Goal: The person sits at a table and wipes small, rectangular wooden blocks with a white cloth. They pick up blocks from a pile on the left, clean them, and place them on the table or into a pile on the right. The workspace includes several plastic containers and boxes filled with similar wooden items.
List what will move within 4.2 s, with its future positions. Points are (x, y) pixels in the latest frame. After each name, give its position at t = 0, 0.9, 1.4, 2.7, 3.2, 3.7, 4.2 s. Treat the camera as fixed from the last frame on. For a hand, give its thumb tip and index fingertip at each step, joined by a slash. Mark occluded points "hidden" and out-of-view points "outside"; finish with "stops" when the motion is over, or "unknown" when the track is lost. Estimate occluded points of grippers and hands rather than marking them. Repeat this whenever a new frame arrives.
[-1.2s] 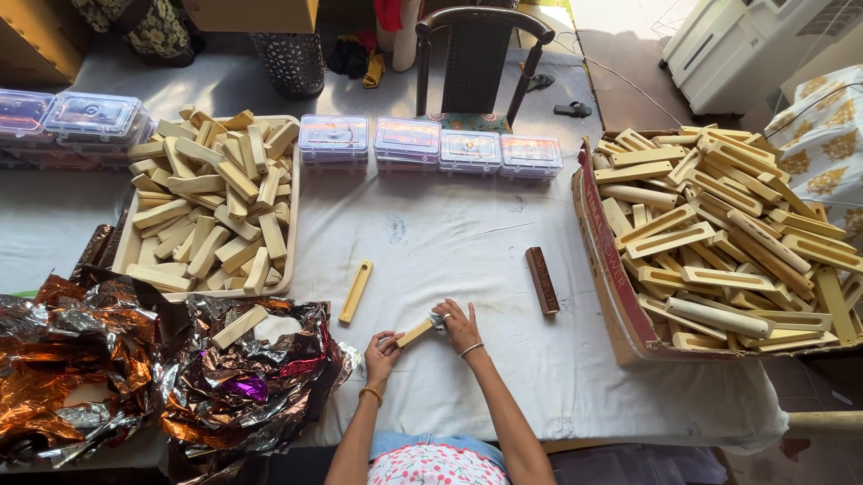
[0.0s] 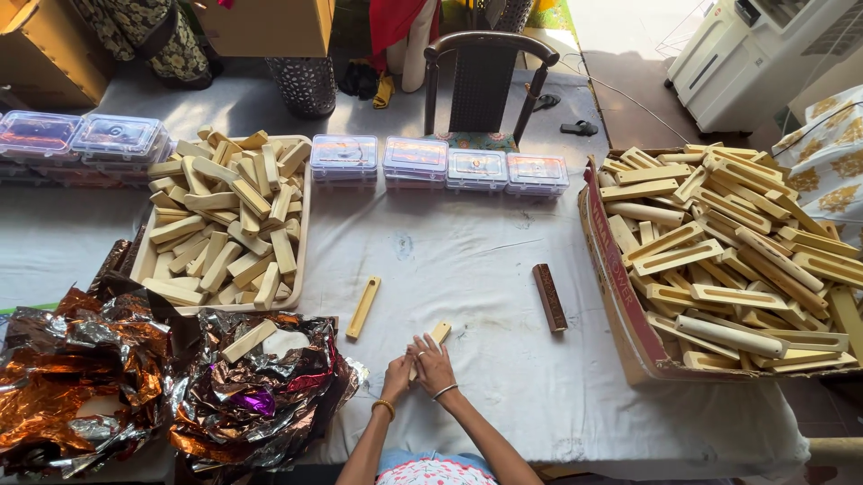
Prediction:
slotted pale wooden block: (430, 346) (437, 344) (453, 339) (405, 343) (397, 342) (401, 351) (429, 353)
small white cloth: hidden (456, 316) (454, 329) (417, 351) (429, 349) (484, 321) (510, 332)
left hand: (413, 348)/(418, 365) (422, 346)/(431, 358) (436, 358)/(440, 367) (410, 332)/(398, 318) (387, 332)/(384, 323) (383, 341)/(378, 338) (401, 331)/(370, 312)
right hand: (413, 359)/(406, 344) (469, 314)/(452, 311) (459, 312)/(453, 316) (402, 362)/(414, 350) (405, 358)/(409, 354) (465, 320)/(500, 305) (430, 355)/(420, 363)

